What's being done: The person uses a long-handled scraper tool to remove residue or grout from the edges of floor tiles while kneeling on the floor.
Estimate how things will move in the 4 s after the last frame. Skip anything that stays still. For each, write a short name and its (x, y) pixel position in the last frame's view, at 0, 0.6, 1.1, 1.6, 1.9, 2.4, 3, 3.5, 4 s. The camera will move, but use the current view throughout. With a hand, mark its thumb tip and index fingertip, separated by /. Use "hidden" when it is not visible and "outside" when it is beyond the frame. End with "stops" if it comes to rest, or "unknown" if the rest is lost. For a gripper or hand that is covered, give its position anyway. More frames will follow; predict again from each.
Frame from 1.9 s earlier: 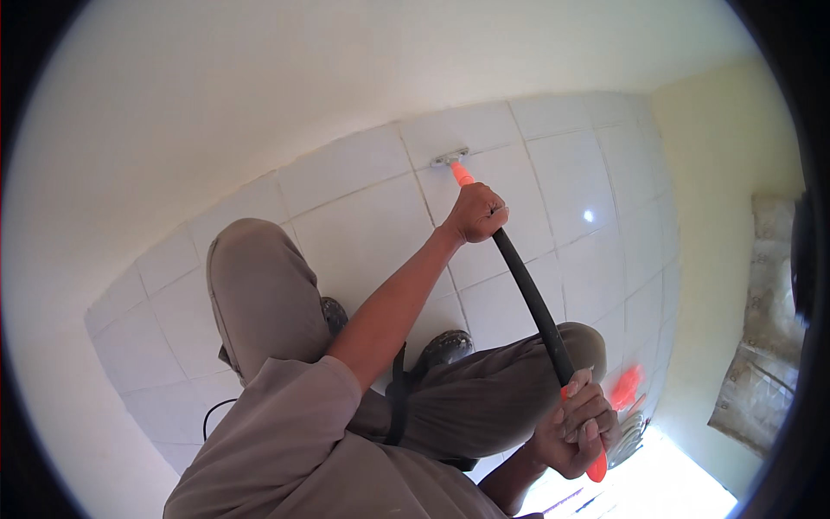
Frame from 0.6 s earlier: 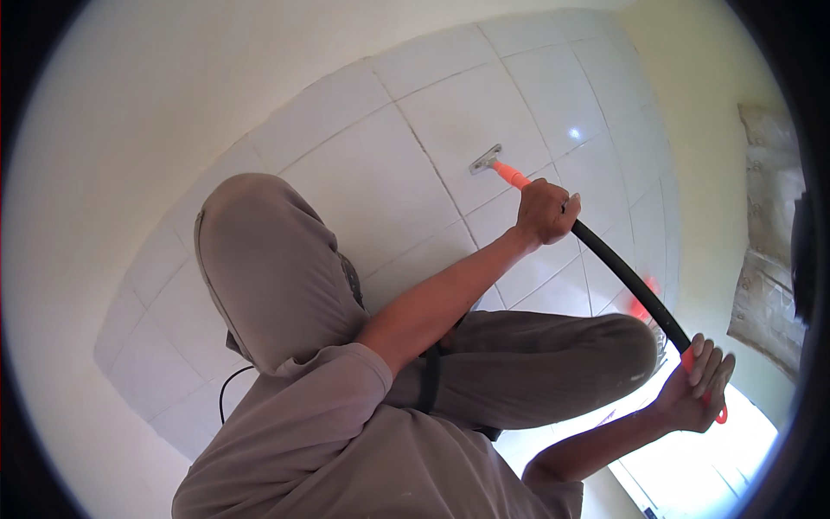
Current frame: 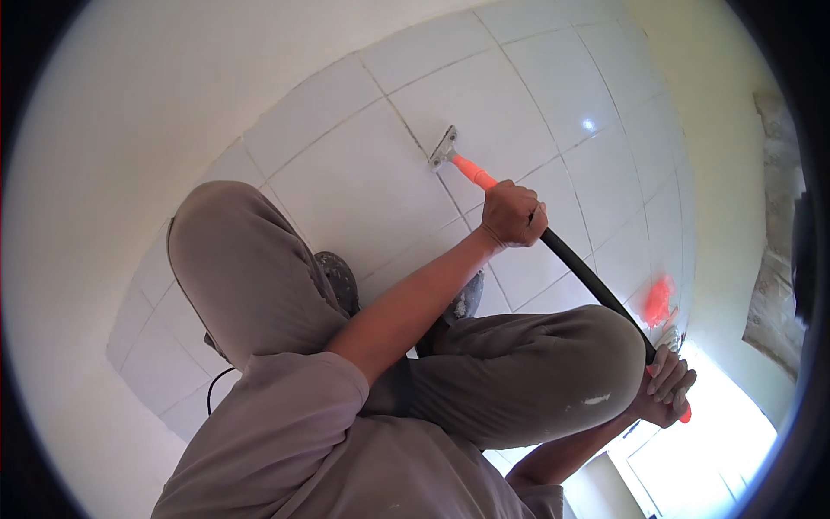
long-handled orange and black floor scraper: (563, 252) (562, 252) (546, 236) (554, 252) (537, 209) (593, 284) (601, 273) (597, 236) (595, 231)
left hand: (540, 206)/(524, 216) (540, 212)/(523, 220) (526, 195)/(511, 204) (528, 206)/(515, 213) (511, 160)/(500, 169) (580, 237)/(562, 237) (581, 222)/(564, 222) (575, 191)/(556, 191) (568, 182)/(549, 181)
right hand: (681, 391)/(668, 399) (675, 372)/(664, 385) (671, 361)/(660, 373) (663, 372)/(651, 382) (642, 331)/(631, 341) (648, 408)/(636, 417) (663, 404)/(651, 415) (669, 380)/(655, 391) (671, 381)/(656, 392)

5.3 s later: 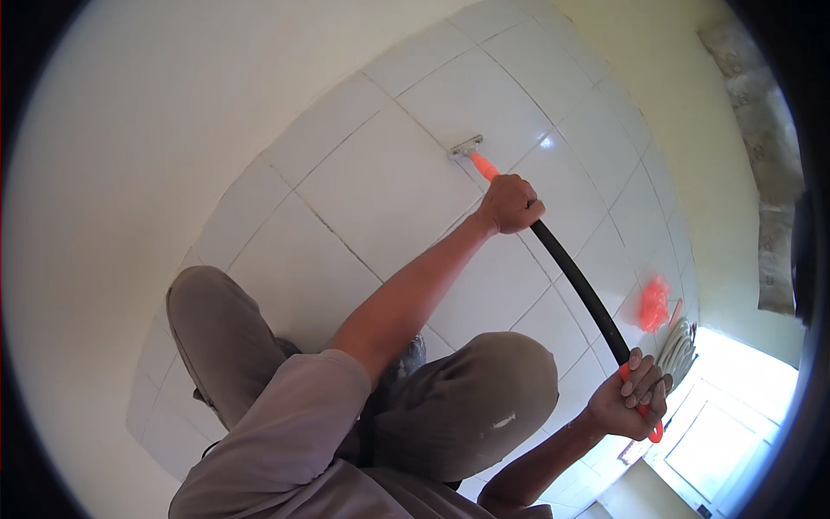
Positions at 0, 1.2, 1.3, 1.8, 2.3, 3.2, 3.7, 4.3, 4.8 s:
long-handled orange and black floor scraper: (558, 253) (510, 177) (544, 219) (690, 298) (691, 315) (596, 328) (600, 323) (606, 308) (612, 292)
left hand: (535, 206)/(517, 209) (478, 122)/(461, 128) (505, 137)/(481, 146) (690, 229)/(661, 188) (689, 245)/(672, 220) (592, 290)/(582, 279) (594, 285)/(583, 276) (598, 273)/(587, 261) (602, 258)/(592, 247)
right hand: (659, 386)/(647, 402) (627, 302)/(615, 320) (634, 349)/(623, 361) (662, 461)/(670, 434) (666, 474)/(679, 444) (588, 453)/(571, 452) (599, 452)/(582, 457) (611, 433)/(595, 430) (616, 411)/(601, 410)

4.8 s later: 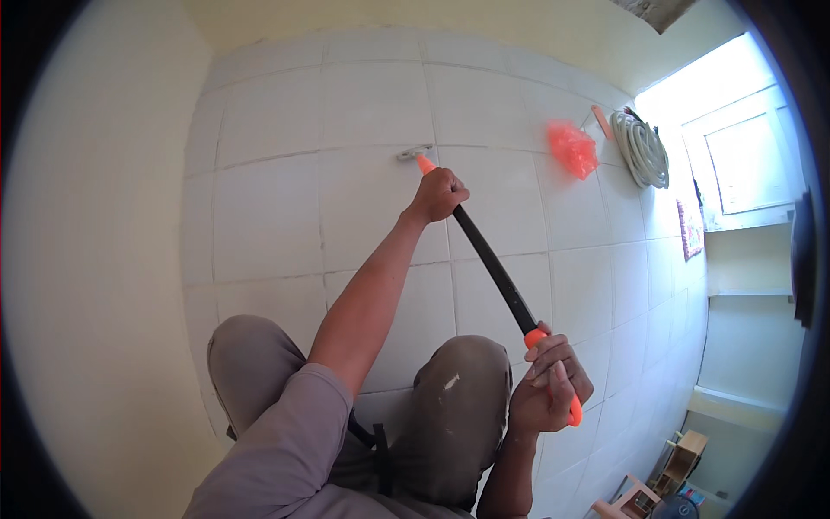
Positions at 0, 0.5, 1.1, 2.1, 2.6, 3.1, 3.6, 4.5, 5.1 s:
long-handled orange and black floor scraper: (476, 240) (496, 281) (552, 300) (584, 229) (615, 209) (607, 195) (595, 176) (607, 174) (604, 163)
left hand: (462, 196)/(445, 199) (485, 235)/(467, 238) (570, 263)/(559, 256) (447, 258)/(436, 202) unknown
right hand: (554, 376)/(538, 384) (591, 421)/(592, 380) (533, 285)/(555, 274) (573, 209)/(572, 211) (586, 187)/(586, 182) (580, 178)/(579, 172) (569, 165)/(567, 157) (582, 167)/(580, 157) (577, 161)/(574, 149)

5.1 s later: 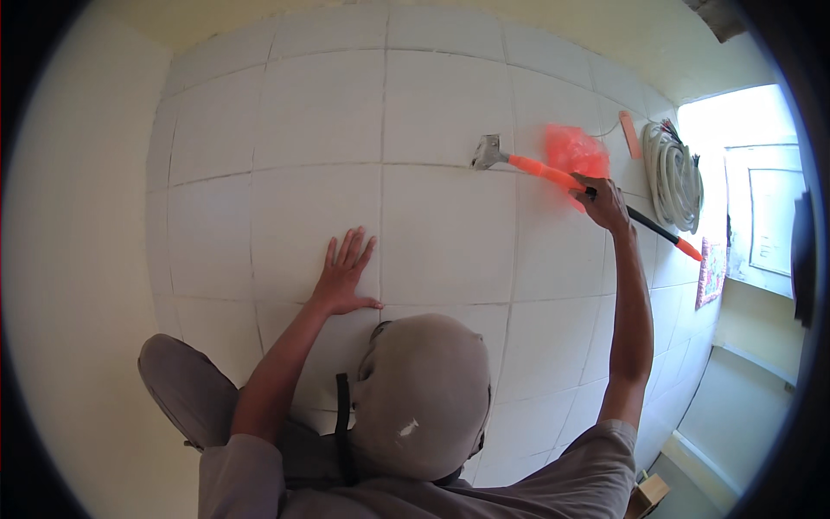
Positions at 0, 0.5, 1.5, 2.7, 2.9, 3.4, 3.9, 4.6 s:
long-handled orange and black floor scraper: (610, 202) (601, 204) (536, 213) (272, 105) (277, 127) (317, 142) (281, 152) (266, 147)
right hand: (573, 193)/(573, 174) (568, 195)/(569, 174) (482, 183)/(487, 171) unknown

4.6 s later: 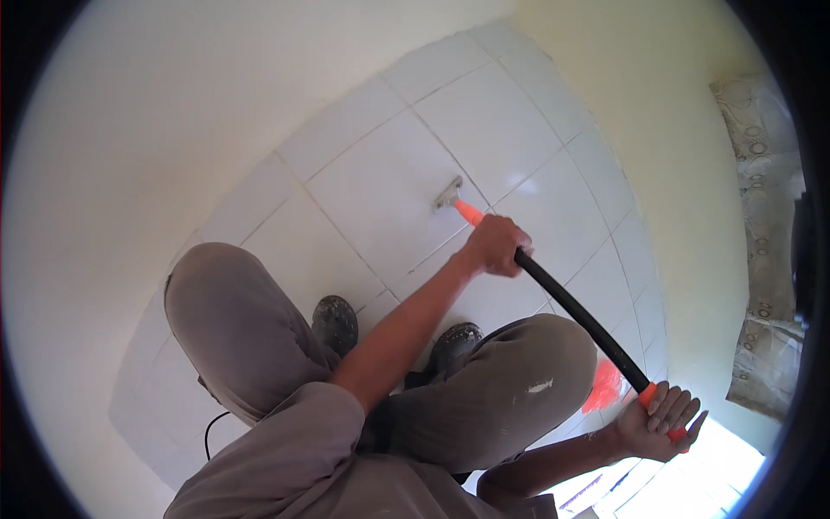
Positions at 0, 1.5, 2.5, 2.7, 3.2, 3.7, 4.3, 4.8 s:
long-handled orange and black floor scraper: (549, 283) (535, 255) (528, 226) (534, 251) (516, 228) (528, 239) (523, 236) (510, 226)
left hand: (521, 250)/(508, 249) (492, 229)/(485, 219) (486, 195)/(476, 187) (489, 222)/(481, 211) (473, 207)/(468, 196) (482, 211)/(477, 200) (473, 208)/(467, 197) (463, 199)/(458, 189)
right hand: (699, 406)/(673, 424) (687, 369)/(665, 398) (691, 343)/(667, 376) (694, 374)/(667, 407) (687, 347)/(664, 379) (685, 353)/(662, 382) (688, 340)/(669, 367) (676, 328)/(656, 358)

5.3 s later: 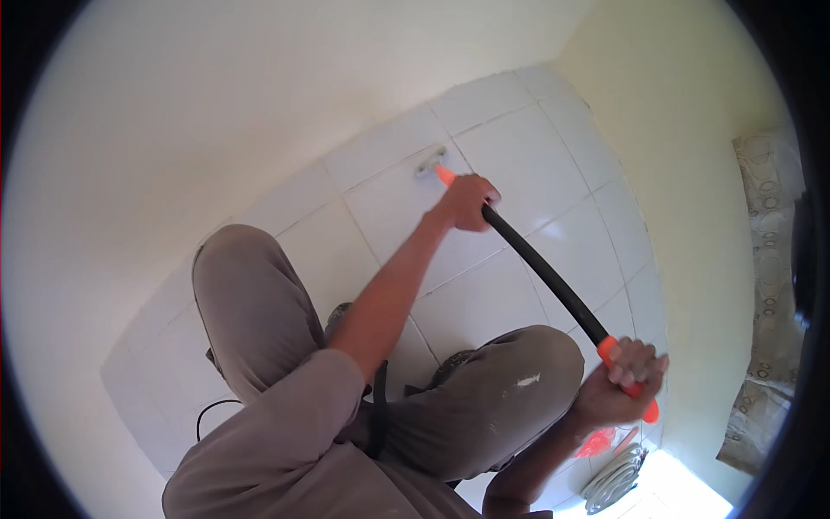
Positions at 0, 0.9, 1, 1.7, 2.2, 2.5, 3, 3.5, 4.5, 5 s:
long-handled orange and black floor scraper: (516, 241) (476, 253) (478, 253) (433, 269) (448, 277) (488, 233) (491, 165) (492, 163) (488, 175) (470, 169)
left hand: (481, 212)/(475, 204) (458, 220)/(443, 205) (459, 221)/(445, 206) (428, 225)/(413, 222) (431, 231)/(415, 230) (457, 202)/(444, 203) (452, 170)/(452, 168) (456, 165)/(455, 163) (451, 175)/(450, 175) (410, 162)/(408, 149)
right hand: (660, 357)/(638, 381) (571, 411)/(555, 426) (571, 413)/(555, 427) (469, 444)/(480, 457) (539, 431)/(534, 438) (653, 324)/(636, 344) (674, 142)/(685, 179) (688, 136)/(701, 177) (679, 164)/(687, 202) (644, 181)/(604, 201)

